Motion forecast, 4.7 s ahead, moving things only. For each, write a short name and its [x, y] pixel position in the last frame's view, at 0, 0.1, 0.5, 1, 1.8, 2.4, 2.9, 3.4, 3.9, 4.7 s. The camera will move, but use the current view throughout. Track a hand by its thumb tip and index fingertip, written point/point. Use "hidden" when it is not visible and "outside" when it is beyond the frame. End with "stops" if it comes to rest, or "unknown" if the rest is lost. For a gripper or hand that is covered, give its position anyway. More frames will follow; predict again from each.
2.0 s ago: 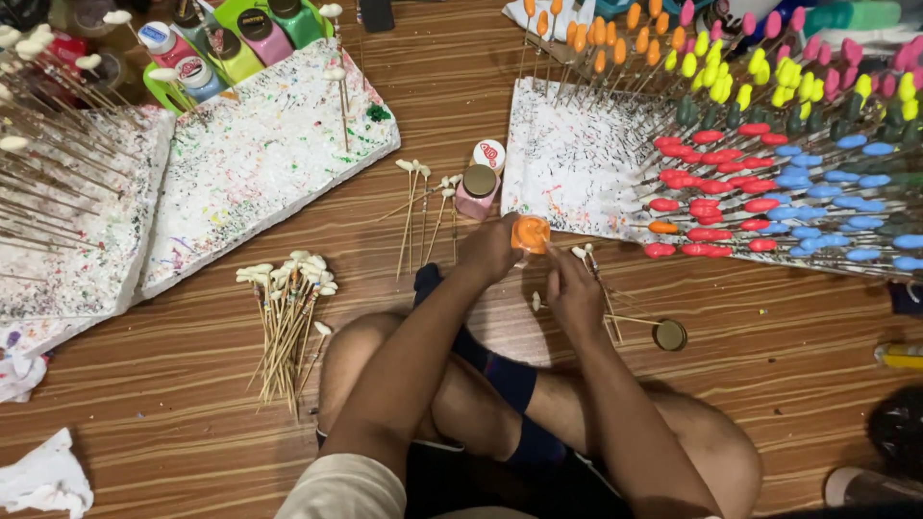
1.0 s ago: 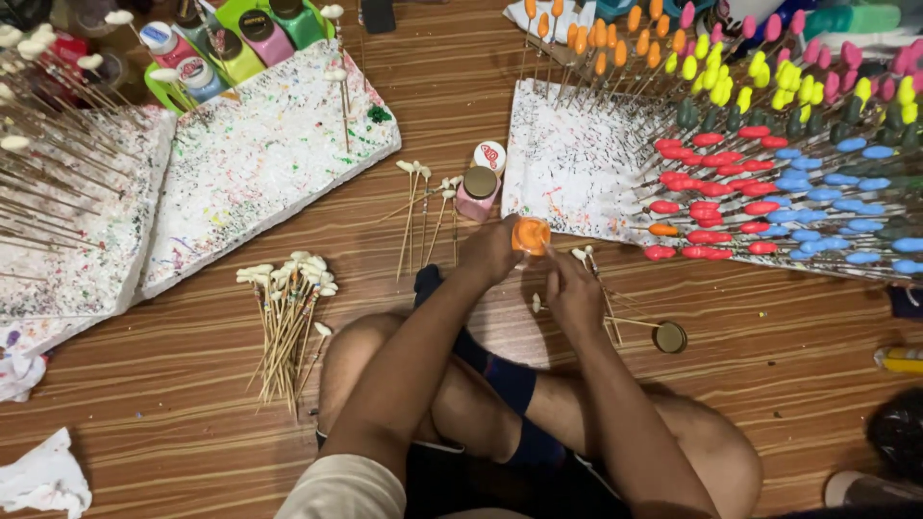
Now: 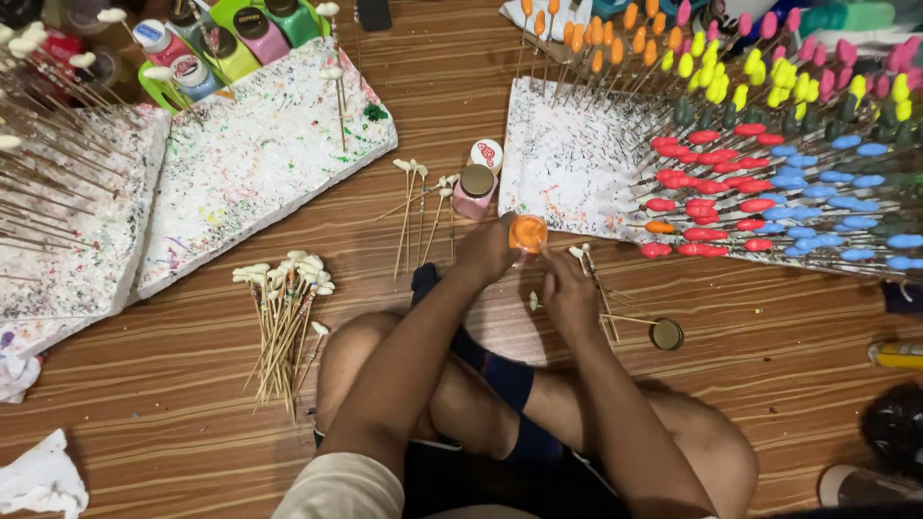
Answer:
orange paint jar: [528, 235] [528, 235] [530, 237] [532, 234] [539, 237] [562, 231] stops
wooden stick with orange tip: [544, 251] [546, 249] [548, 250] [547, 249] [562, 242] [577, 259] [563, 253] [532, 248] [531, 263] [536, 267]
paint-banded stick with molded tip: [603, 297] [603, 297] [603, 297] [603, 297] hidden hidden hidden hidden hidden [597, 269]
left hand: [517, 253]/[514, 219] [518, 253]/[515, 220] [518, 253]/[515, 224] [521, 252]/[517, 220] [517, 248]/[514, 232] [572, 256]/[581, 243] [555, 234]/[555, 226] [525, 204]/[531, 198] [528, 209]/[534, 205] [536, 218]/[542, 213]
right hand: [551, 274]/[542, 252] [554, 275]/[544, 252] [556, 271]/[545, 247] [557, 272]/[544, 245] [567, 262]/[562, 233] [581, 265]/[594, 252] [570, 272]/[581, 257] [584, 283]/[586, 278] [588, 265]/[597, 256] [595, 270]/[592, 259]

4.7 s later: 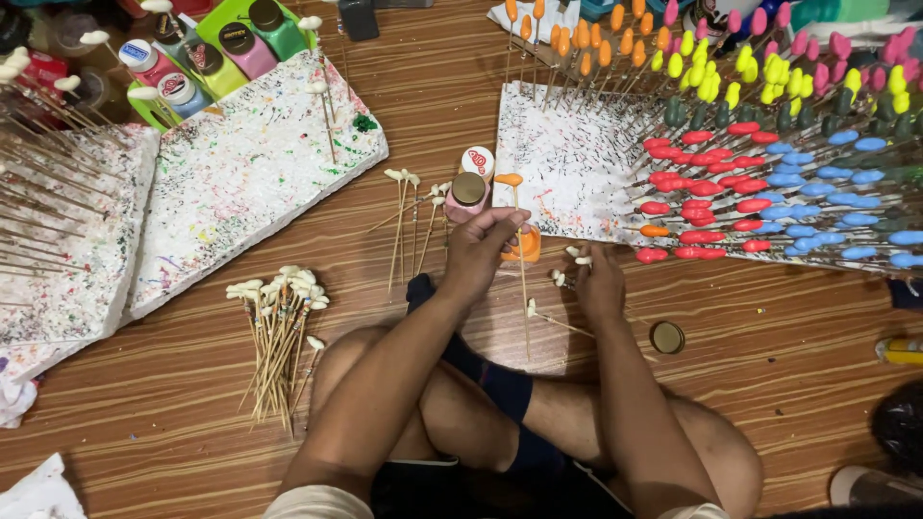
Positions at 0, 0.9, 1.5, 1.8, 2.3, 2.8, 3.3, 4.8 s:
wooden stick with orange tip: [522, 268] [524, 271] [525, 271] [536, 273] [567, 302] [568, 305] [567, 306] [512, 224]
paint-banded stick with molded tip: [590, 268] [598, 273] [585, 260] [624, 260] [672, 283] [647, 292] [647, 291] [703, 239]
left hand: [520, 220]/[526, 214] [521, 223]/[528, 217] [522, 225]/[528, 219] [526, 227]/[532, 220] [551, 250]/[563, 244] [557, 259]/[567, 253] [560, 260]/[568, 253] [513, 230]/[522, 219]
right hand: [587, 268]/[583, 257] [574, 245]/[580, 242] [561, 248]/[562, 242] [608, 239]/[582, 265] [645, 255]/[660, 252] [621, 266]/[617, 258] [621, 264]/[616, 259] [637, 255]/[626, 263]

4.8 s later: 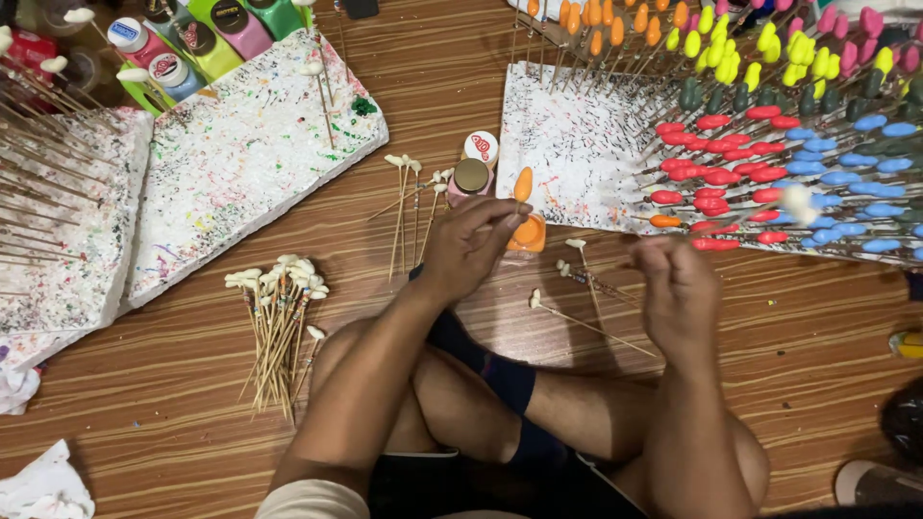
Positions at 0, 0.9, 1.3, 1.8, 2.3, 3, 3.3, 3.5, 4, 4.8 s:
wooden stick with orange tip: [516, 215] [541, 227] [544, 217] [539, 188] [537, 67] [548, 35] [550, 33] [550, 34] [553, 36] [556, 38]
paint-banded stick with molded tip: [721, 235] [611, 243] [613, 240] [600, 216] [601, 184] [601, 180] [598, 183] [598, 182] [594, 182] [588, 187]
left hand: [518, 221]/[527, 210] [533, 221]/[543, 211] [537, 218]/[541, 205] [538, 187]/[539, 180] [537, 77]/[536, 69] [551, 39]/[554, 28] [549, 35]/[554, 27] [550, 36]/[553, 32] [551, 39]/[553, 34] [536, 51]/[540, 43]
right hand: [648, 250]/[636, 257] [599, 247]/[587, 252] [593, 239]/[587, 237] [583, 224]/[576, 220] [580, 190]/[575, 192] [580, 183]/[575, 183] [577, 184]/[573, 187] [577, 185]/[573, 185] [575, 183]/[571, 188] [575, 191]/[570, 193]

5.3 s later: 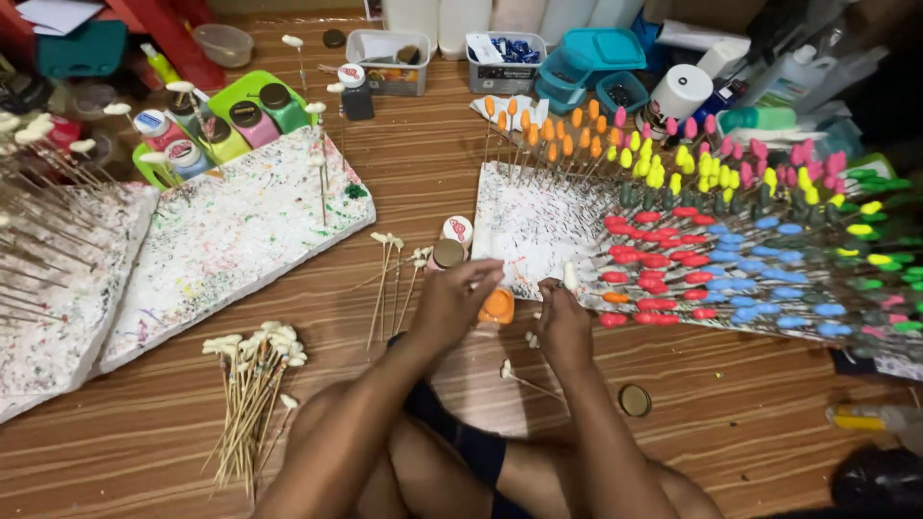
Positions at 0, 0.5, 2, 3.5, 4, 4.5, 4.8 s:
paint-banded stick with molded tip: [557, 285] [547, 328] [516, 308] [518, 330] [517, 324] [524, 349] [524, 341]
left hand: [497, 279]/[504, 263] [544, 342]/[546, 329] [489, 283]/[491, 277] [496, 345]/[495, 339] [498, 346]/[503, 340] [511, 324]/[517, 327] [517, 329]/[520, 326]
right hand: [544, 292]/[541, 286] [546, 352]/[544, 336] [544, 342]/[542, 324] [523, 328]/[518, 344] [524, 326]/[517, 341] [542, 343]/[527, 340] [555, 360]/[547, 356]

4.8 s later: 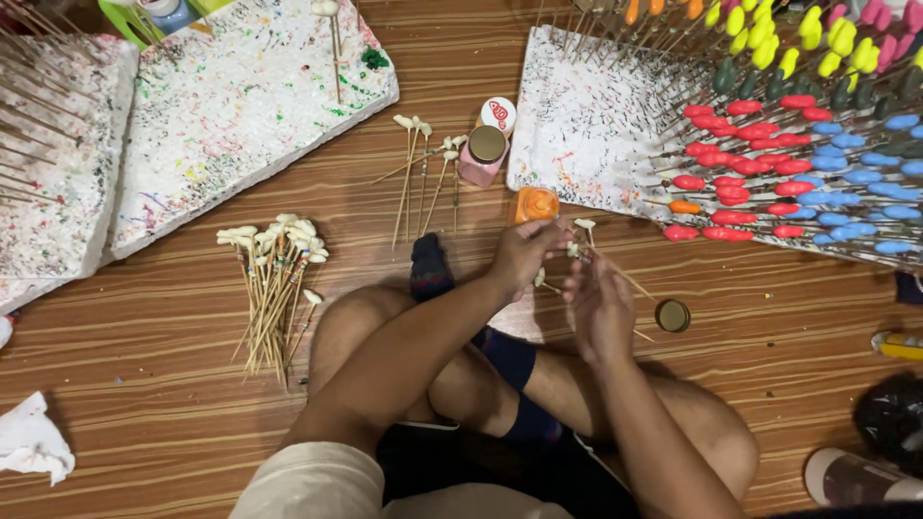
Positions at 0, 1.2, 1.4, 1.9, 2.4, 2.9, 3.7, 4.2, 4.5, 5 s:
paint-banded stick with molded tip: [570, 238] [567, 220] [568, 218] [565, 228] [571, 211] [561, 222] [571, 208] [559, 215] [560, 217] [567, 213]
left hand: [563, 224]/[565, 223] [526, 230]/[532, 190] [528, 227]/[533, 187] stops
right hand: [605, 260]/[596, 256] [575, 240]/[565, 221] [575, 236]/[567, 218] [568, 242]/[557, 218] [580, 237]/[572, 217] [567, 240]/[560, 221] [581, 232]/[572, 211] [565, 237]/[556, 216] [565, 238]/[557, 219] [570, 231]/[565, 214]

